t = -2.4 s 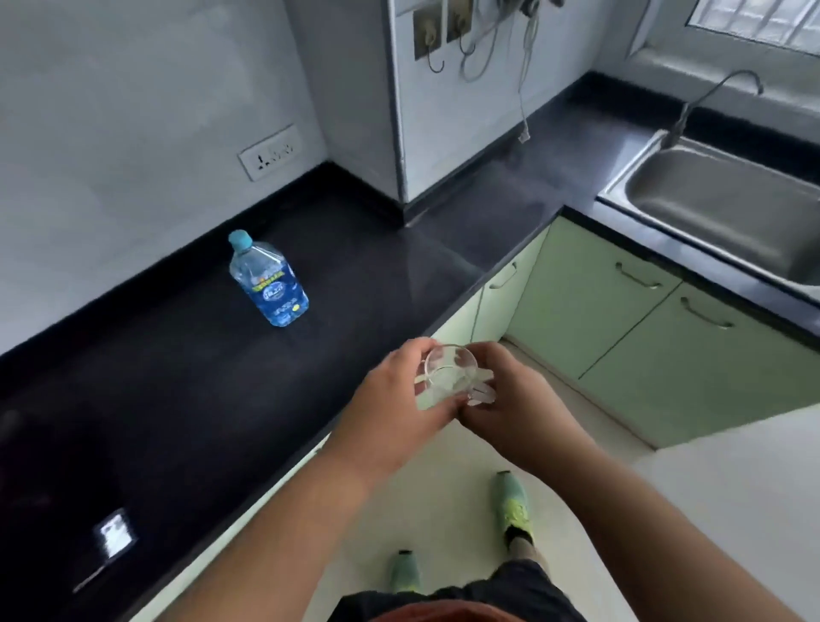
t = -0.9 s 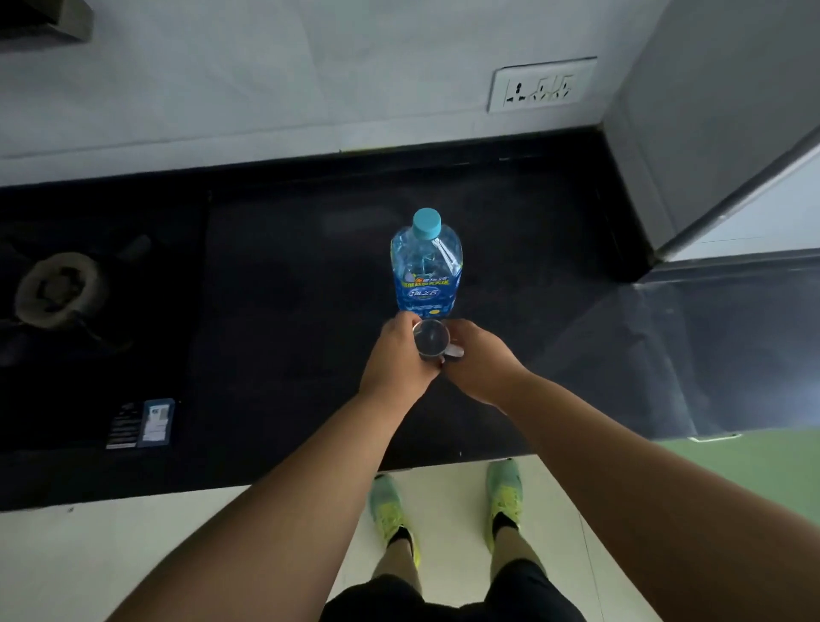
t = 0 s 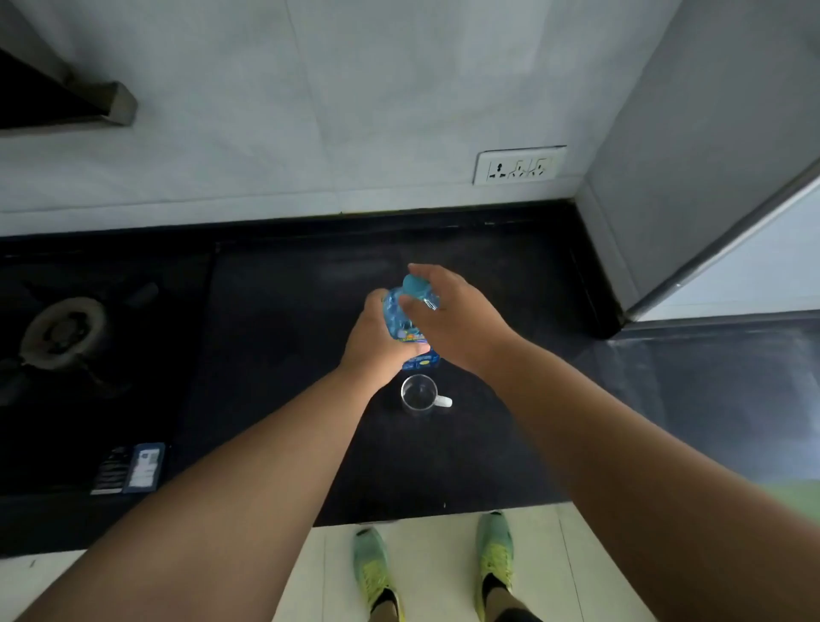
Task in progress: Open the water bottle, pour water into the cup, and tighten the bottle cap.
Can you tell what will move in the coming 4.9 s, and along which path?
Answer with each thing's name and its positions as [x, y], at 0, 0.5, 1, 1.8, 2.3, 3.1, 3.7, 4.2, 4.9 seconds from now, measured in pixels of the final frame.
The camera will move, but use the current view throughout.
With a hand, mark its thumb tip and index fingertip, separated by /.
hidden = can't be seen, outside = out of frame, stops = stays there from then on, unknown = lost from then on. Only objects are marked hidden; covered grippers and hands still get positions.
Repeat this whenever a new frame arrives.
blue plastic water bottle: [410, 326] [381, 272] [390, 352] [402, 280] [362, 266] [354, 280] [376, 284] [377, 291] [439, 283]
light blue bottle cap: [415, 285] [438, 208] [544, 113] [547, 40] [512, 6] [431, 96] [466, 158] [486, 187] [500, 327]
left hand: [428, 347]/[398, 301] [423, 310]/[345, 246] [444, 417]/[428, 191] [470, 323]/[432, 108] [428, 315]/[387, 84] [418, 302]/[364, 150] [426, 315]/[387, 191] [421, 311]/[385, 209] [456, 309]/[439, 229]
right hand: [407, 297]/[411, 263] [423, 195]/[461, 233] [401, 44]/[623, 144] outside/[603, 50] outside/[498, 71] [416, 139]/[368, 35] [462, 190]/[406, 166] [490, 183]/[484, 163] [505, 335]/[512, 305]

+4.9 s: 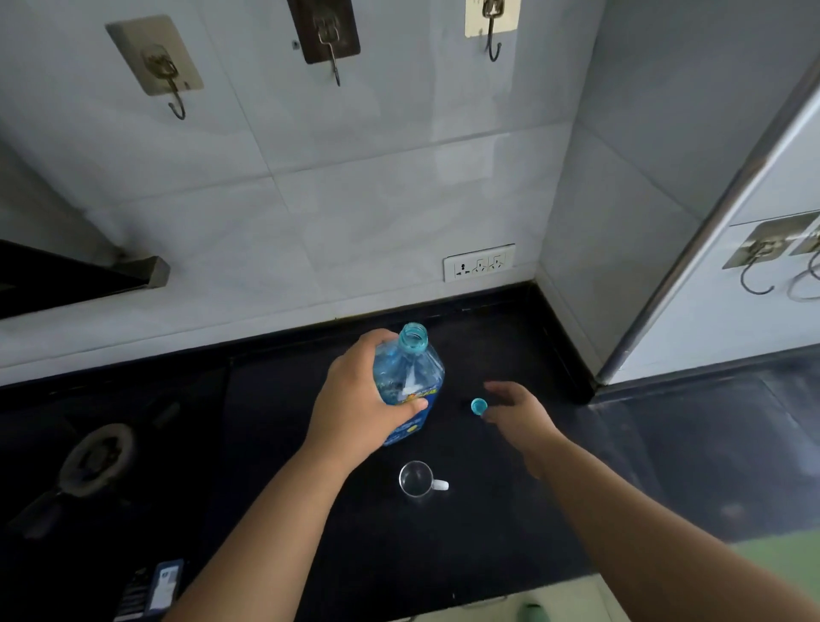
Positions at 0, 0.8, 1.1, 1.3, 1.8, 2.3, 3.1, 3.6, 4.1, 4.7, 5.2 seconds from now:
clear cup with white handle: [416, 481] [416, 481] [419, 480] [419, 478] [414, 402] [415, 351] [365, 386] [369, 395] [404, 380] [391, 382] [380, 385]
blue plastic water bottle: [407, 383] [489, 422] [483, 433] [483, 433] [484, 445] [484, 445] [482, 441] [476, 417] [480, 314] [502, 279] [496, 276]
left hand: [423, 404]/[399, 343] [445, 473]/[410, 409] [432, 506]/[413, 448] [429, 496]/[419, 456] [422, 431]/[425, 372] [392, 369]/[383, 338] [341, 404]/[363, 440] [343, 407]/[355, 449] [373, 375]/[381, 427] [359, 375]/[364, 435] [351, 376]/[359, 436]
right hand: [484, 415]/[487, 385] [484, 454]/[506, 400] [480, 470]/[498, 413] [479, 472]/[499, 410] [486, 369]/[474, 364] [424, 351]/[413, 338] [459, 458]/[486, 398] [460, 434]/[488, 380] [477, 350]/[466, 272] [502, 322]/[461, 261] [496, 321]/[457, 258]

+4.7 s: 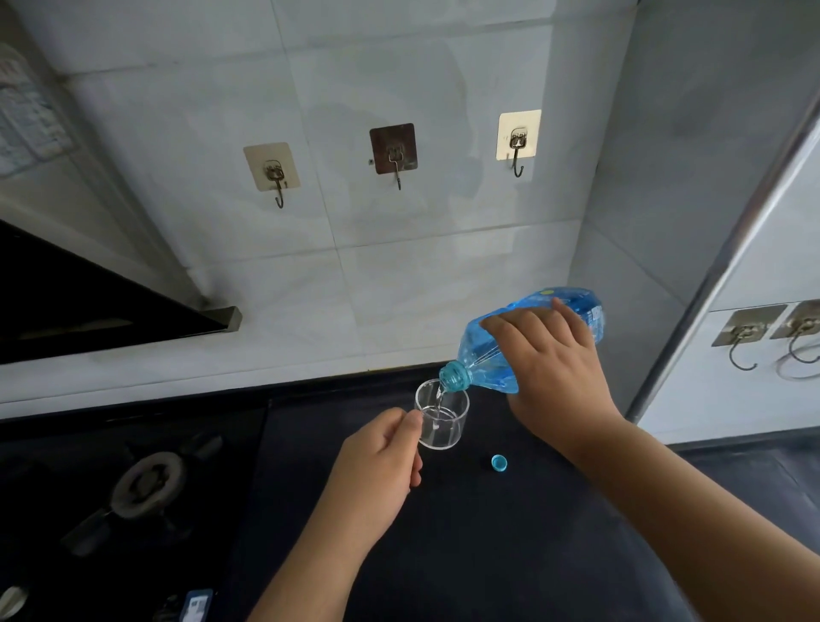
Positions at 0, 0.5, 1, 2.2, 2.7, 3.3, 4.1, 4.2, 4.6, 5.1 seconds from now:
clear cup with white handle: [441, 413] [434, 414] [434, 417] [422, 508] [425, 485] stops
blue plastic water bottle: [525, 341] [521, 339] [521, 357] [498, 494] [496, 494] [476, 506] [477, 506] [477, 504] [473, 488] [435, 488]
light blue bottle cap: [498, 463] [498, 463] [498, 463] [498, 463] [498, 463] [498, 463] [517, 465] [521, 453] [501, 416] [459, 408]
left hand: [414, 408]/[415, 455] [407, 408]/[412, 456] [406, 415]/[412, 459] [411, 521]/[422, 533] [426, 499]/[412, 483] [481, 537]/[466, 476] [486, 544]/[470, 486] [490, 543]/[471, 490] [498, 514]/[455, 450] [462, 505]/[431, 421]
right hand: [524, 377]/[493, 326] [519, 376]/[489, 324] [518, 392]/[490, 336] [490, 518]/[510, 462] [488, 523]/[502, 462] [516, 475]/[492, 442] [505, 475]/[507, 457] [508, 466]/[508, 446] [487, 426]/[481, 404] [463, 421]/[432, 374]

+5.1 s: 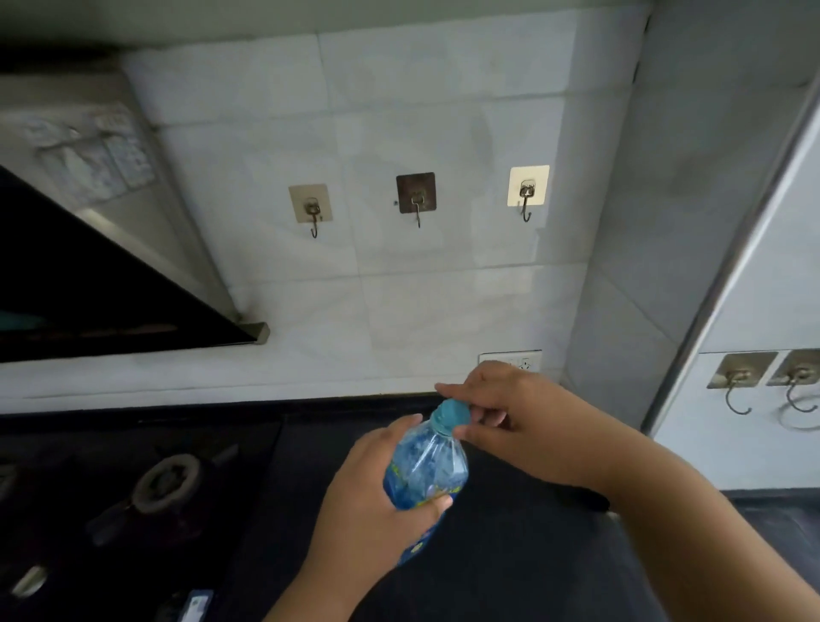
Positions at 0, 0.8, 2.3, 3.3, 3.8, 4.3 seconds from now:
blue plastic water bottle: [424, 480] [410, 456] [379, 416] [378, 415] [342, 430] [356, 437]
light blue bottle cap: [451, 414] [437, 413] [416, 356] [418, 363] [362, 334] [343, 340]
left hand: [450, 507]/[427, 425] [431, 502]/[420, 414] [403, 444]/[389, 362] [394, 446]/[379, 359] [363, 442]/[330, 343] [390, 498]/[333, 411]
right hand: [454, 427]/[431, 384] [418, 389]/[439, 387] [389, 354]/[435, 365] [397, 335]/[442, 379] [351, 509]/[348, 431] [363, 552]/[348, 445]

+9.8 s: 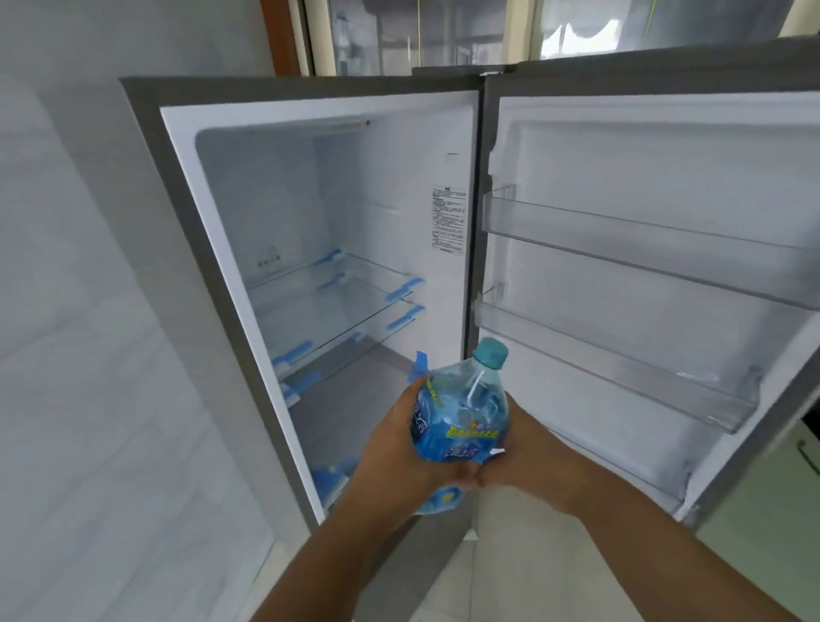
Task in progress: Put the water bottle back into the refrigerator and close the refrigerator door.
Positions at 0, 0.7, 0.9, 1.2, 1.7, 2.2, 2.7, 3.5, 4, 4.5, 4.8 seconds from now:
blue plastic water bottle: [459, 426] [390, 394] [374, 403] [357, 408] [322, 409] [305, 396] stops
light blue bottle cap: [491, 353] [427, 343] [412, 358] [392, 376] [350, 379] [338, 369] [352, 349] hidden hidden hidden hidden
gray refrigerator door: [647, 289] [647, 289] [647, 289] [647, 289] [647, 289] [647, 289] [647, 289] [647, 289] [614, 315] [542, 365] [452, 284]
left hand: [474, 470]/[444, 388] [371, 419]/[363, 423] [356, 409]/[339, 427] [335, 426]/[328, 436] [313, 431]/[302, 422] [304, 417]/[294, 420] [400, 379]/[406, 368] [714, 450]/[735, 380] [746, 459]/[682, 417] [528, 512]/[512, 474] [491, 501]/[450, 480]
right hand: [463, 487]/[454, 395] [406, 363]/[405, 357] [392, 369]/[392, 377] [368, 379]/[378, 394] [344, 406]/[346, 392] [339, 404]/[326, 380] [419, 376]/[417, 365] [811, 445]/outside outside [724, 416]/[751, 391] [470, 412]/[518, 403]

